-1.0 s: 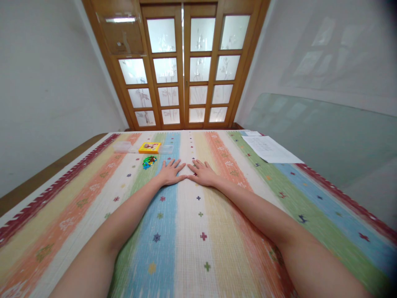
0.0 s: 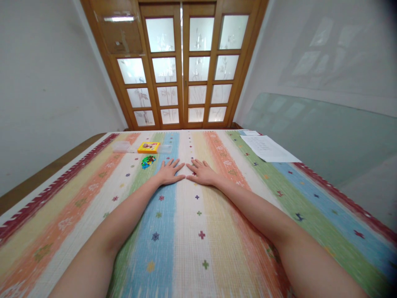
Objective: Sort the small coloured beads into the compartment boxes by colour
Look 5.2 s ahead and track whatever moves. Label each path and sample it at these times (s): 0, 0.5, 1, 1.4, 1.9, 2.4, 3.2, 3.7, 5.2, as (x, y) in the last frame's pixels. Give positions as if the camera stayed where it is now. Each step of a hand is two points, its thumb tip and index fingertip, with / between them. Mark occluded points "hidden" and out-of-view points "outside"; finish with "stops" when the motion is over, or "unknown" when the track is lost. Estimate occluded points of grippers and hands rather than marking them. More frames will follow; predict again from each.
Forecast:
pile of small coloured beads: (148, 161) (148, 161) (148, 161) (148, 161) (148, 161) (148, 161) (148, 161) (150, 157) (183, 165)
left hand: (185, 177)/(185, 164) (185, 178)/(184, 164) (185, 178)/(183, 164) (185, 178)/(183, 164) (185, 178)/(183, 164) (185, 178)/(183, 164) (142, 155)/(143, 153) (155, 157)/(156, 156) (161, 152)/(161, 148)
right hand: (186, 178)/(187, 164) (186, 178)/(188, 164) (187, 178)/(188, 164) (187, 178)/(188, 165) (187, 179)/(187, 165) (186, 179)/(187, 165) (191, 171)/(188, 167) (191, 170)/(188, 167) (198, 160)/(196, 163)

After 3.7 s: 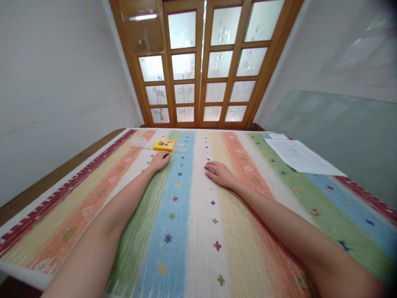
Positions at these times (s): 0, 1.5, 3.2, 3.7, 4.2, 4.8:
pile of small coloured beads: (166, 156) (200, 165) stops
yellow hinged box: (164, 145) (165, 144) hidden (189, 146) (213, 149) (214, 150)
clear plastic box: (181, 147) (181, 147) hidden (206, 149) (231, 153) (231, 152)
clear plastic box: (146, 145) (146, 145) hidden (173, 147) (193, 148) (188, 147)
clear plastic box: (138, 142) (138, 142) hidden (165, 143) (184, 145) (169, 147)
left hand: (170, 156)/(171, 155) (177, 151)/(176, 147) unknown
right hand: (206, 173)/(204, 169) (216, 163)/(212, 166) (206, 155)/(203, 153) (211, 150)/(210, 148) (236, 158)/(236, 153) (236, 158)/(236, 153)

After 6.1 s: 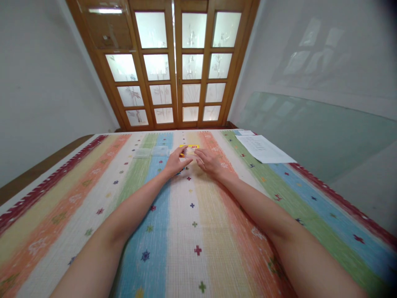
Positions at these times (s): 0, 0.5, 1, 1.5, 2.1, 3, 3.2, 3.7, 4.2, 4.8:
clear plastic box: (191, 153) (194, 153) (192, 152) (193, 153) (208, 151) (209, 147) stops
left hand: (191, 159)/(189, 147) (196, 162)/(192, 145) (190, 160)/(184, 143) (190, 160)/(187, 147) (179, 160)/(180, 154) (181, 157)/(182, 150) (181, 157)/(182, 147) (185, 164)/(187, 162) (169, 153)/(171, 152) (165, 155)/(167, 149)
right hand: (197, 159)/(192, 154) (206, 152)/(202, 149) (204, 152)/(203, 146) (199, 158)/(199, 160) (210, 155)/(211, 155) (200, 156)/(198, 151) (201, 151)/(198, 152) (189, 146)/(187, 141) (185, 158)/(185, 158) (171, 157)/(170, 151)

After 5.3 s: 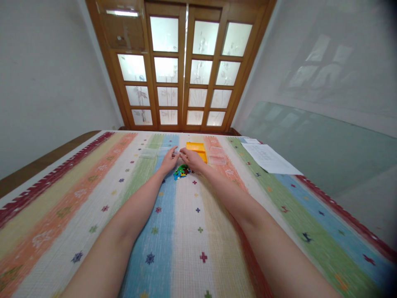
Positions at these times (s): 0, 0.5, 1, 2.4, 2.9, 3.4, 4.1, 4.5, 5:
left hand: (179, 154)/(178, 147) (179, 158)/(179, 147) (176, 159)/(177, 150) (181, 162)/(184, 160) (179, 160)/(181, 159) (185, 162)/(186, 160) (186, 164)/(187, 154) (185, 164)/(187, 154) (177, 160)/(177, 157)
right hand: (182, 157)/(180, 153) (190, 152)/(187, 150) (192, 151)/(190, 152) (210, 163)/(209, 162) stops

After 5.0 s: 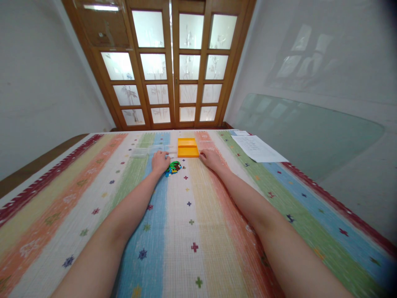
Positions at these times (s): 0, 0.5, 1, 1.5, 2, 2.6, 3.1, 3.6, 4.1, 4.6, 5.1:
left hand: (168, 157)/(168, 155) (169, 158)/(169, 155) (168, 157)/(169, 155) (168, 158)/(169, 155) (168, 158)/(167, 153) (170, 158)/(168, 153) (169, 159)/(168, 153) (164, 154)/(163, 150) (155, 154)/(154, 146) (167, 155)/(163, 146) (175, 159)/(171, 150)
right hand: (201, 155)/(201, 156) (202, 156)/(201, 157) (205, 156)/(203, 156) (206, 157)/(202, 157) (204, 156)/(202, 157) (199, 158)/(196, 154) (199, 157)/(195, 155) (199, 157)/(196, 151) (199, 156)/(197, 151) (186, 155)/(183, 150) (178, 161)/(173, 157)

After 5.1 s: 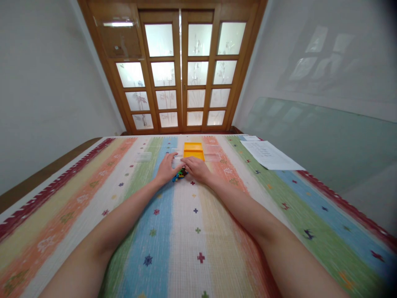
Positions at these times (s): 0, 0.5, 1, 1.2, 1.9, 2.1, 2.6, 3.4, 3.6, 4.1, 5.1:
left hand: (183, 165)/(179, 155) (185, 169)/(181, 151) (168, 162)/(170, 148) (159, 157)/(155, 147) (161, 161)/(163, 159) (165, 163)/(165, 159) (166, 165)/(166, 158) (167, 166)/(168, 159) (168, 166)/(168, 158) (159, 159)/(159, 154) (147, 157)/(142, 154)
right hand: (185, 166)/(180, 162) (193, 155)/(191, 156) (196, 153)/(193, 153) (197, 153)/(194, 154) (194, 157)/(192, 160) (194, 157)/(192, 160) (192, 158)/(191, 161) stops

